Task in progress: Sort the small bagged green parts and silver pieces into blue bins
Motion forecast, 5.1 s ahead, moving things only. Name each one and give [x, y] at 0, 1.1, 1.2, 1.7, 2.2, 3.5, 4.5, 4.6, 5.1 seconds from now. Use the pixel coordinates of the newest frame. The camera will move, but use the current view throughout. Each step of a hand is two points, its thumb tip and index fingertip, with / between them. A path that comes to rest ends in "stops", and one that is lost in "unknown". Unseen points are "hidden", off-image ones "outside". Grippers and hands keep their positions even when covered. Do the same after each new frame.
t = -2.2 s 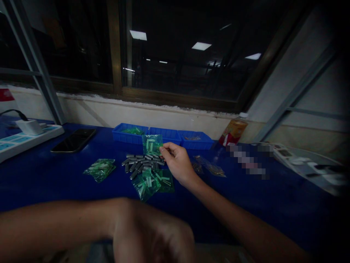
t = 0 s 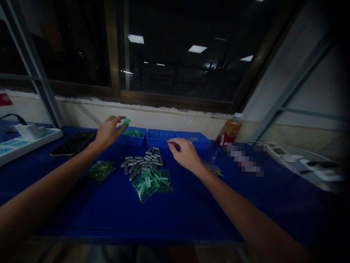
small bag of green parts: [125, 123] [130, 133] stops
small bag of green parts: [104, 168] [104, 168] [104, 168] [113, 171] [147, 148] [149, 148] [150, 150] [150, 148] [147, 145]
left hand: [127, 125]/[125, 118] [134, 136]/[136, 146] [132, 132]/[137, 141] [127, 129]/[135, 139] [139, 137]/[144, 144] [147, 151]/[141, 153] [146, 150]/[146, 149] [146, 152]/[148, 152] [142, 137]/[142, 146]
right hand: [170, 144]/[166, 143] [146, 169]/[144, 162] [135, 179]/[133, 166] [124, 174]/[125, 174] [155, 147]/[157, 149] [152, 149]/[153, 151] [156, 141]/[153, 151] [154, 144]/[154, 151] [155, 150]/[149, 149]

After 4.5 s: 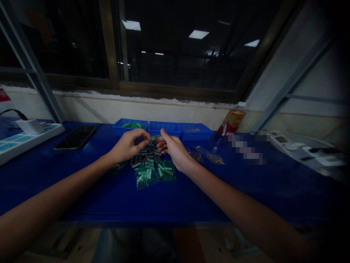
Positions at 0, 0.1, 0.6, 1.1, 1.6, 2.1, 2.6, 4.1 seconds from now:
small bag of green parts: [153, 141] [154, 139] [150, 137] [157, 134] [139, 125] [135, 125] stops
small bag of green parts: [116, 168] [116, 168] [116, 168] [116, 168] [116, 168] [111, 160] [117, 152] [146, 141]
left hand: [149, 141]/[149, 141] [149, 144]/[151, 144] [145, 129]/[145, 138] [152, 147]/[154, 147] [122, 160]/[129, 150] [122, 153]/[120, 153] [125, 143]/[120, 143] [146, 139]/[145, 142]
right hand: [159, 133]/[156, 143] [157, 136]/[157, 143] [158, 141]/[152, 141] [157, 136]/[155, 142] [143, 122]/[146, 115] [149, 148]/[148, 147] [146, 149]/[145, 150] [150, 141]/[150, 142]

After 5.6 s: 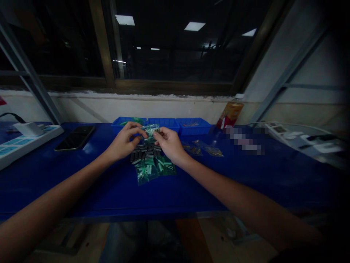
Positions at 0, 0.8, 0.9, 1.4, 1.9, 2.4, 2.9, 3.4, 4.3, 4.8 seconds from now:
small bag of green parts: [151, 133] [151, 137] [153, 133] [145, 130] [142, 135] [118, 110] [127, 120] hidden hidden hidden
small bag of green parts: [146, 171] [146, 171] [146, 171] [146, 171] [146, 171] [146, 171] [146, 171] [146, 171] [146, 153] [153, 138]
left hand: [142, 137]/[147, 138] [145, 142]/[151, 139] [148, 142]/[152, 139] [143, 134]/[143, 132] [144, 129]/[146, 138] [117, 110]/[116, 108] [121, 119]/[121, 116] [146, 132]/[146, 126] [145, 128]/[149, 131] [148, 134]/[147, 137]
right hand: [153, 133]/[153, 136] [153, 131]/[150, 138] [153, 132]/[149, 136] [154, 139]/[147, 136] [154, 139]/[143, 135] [154, 138]/[145, 134] [154, 140]/[149, 138] [158, 149]/[155, 144] [149, 150]/[149, 144] [155, 135]/[156, 133]

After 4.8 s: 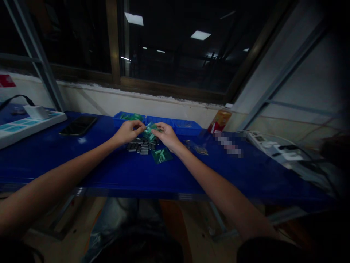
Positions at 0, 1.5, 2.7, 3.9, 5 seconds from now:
small bag of green parts: [150, 132] [150, 131] [150, 128] [150, 134] [145, 120]
left hand: [146, 128]/[145, 131] [148, 135]/[148, 135] [148, 128]/[147, 130] [147, 128]/[148, 133] [142, 120]/[139, 122]
right hand: [152, 130]/[152, 128] [150, 132]/[150, 130] [158, 133]/[152, 134] [156, 134]/[149, 132] [155, 128]/[147, 126]

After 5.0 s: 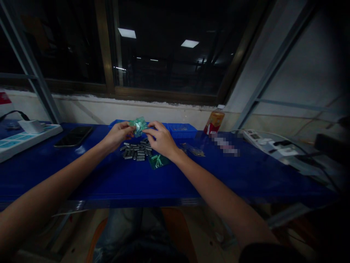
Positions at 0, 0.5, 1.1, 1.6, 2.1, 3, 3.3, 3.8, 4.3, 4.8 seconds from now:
small bag of green parts: [138, 126] [116, 114] [117, 124] stops
clear bag of small metal pieces: [180, 150] [180, 150] [178, 149] [161, 141] [151, 135] [153, 135] [152, 134] [152, 133] [152, 135] [151, 138]
left hand: [136, 126]/[133, 128] [115, 115]/[112, 114] [119, 124]/[110, 125] [144, 136]/[143, 134] [148, 134]/[148, 136] [150, 134]/[149, 138] [150, 134]/[148, 137] [150, 132]/[149, 134] [152, 132]/[152, 131] [152, 136]/[152, 134]
right hand: [149, 133]/[141, 132] [173, 131]/[172, 129] [176, 147]/[173, 140] [165, 144]/[162, 137] [156, 136]/[154, 136] [157, 138]/[155, 141] [156, 138]/[155, 141] [154, 134]/[155, 137] [155, 134]/[156, 132] [152, 137]/[152, 135]

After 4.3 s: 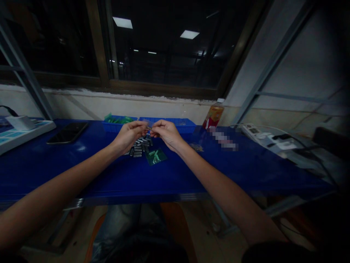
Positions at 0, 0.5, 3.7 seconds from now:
clear bag of small metal pieces: [149, 130] [148, 133] [178, 121]
left hand: [148, 127]/[149, 126] [149, 131]/[149, 129] [163, 168]/[175, 168]
right hand: [153, 129]/[153, 127] [149, 132]/[149, 130] [175, 152]/[173, 143]

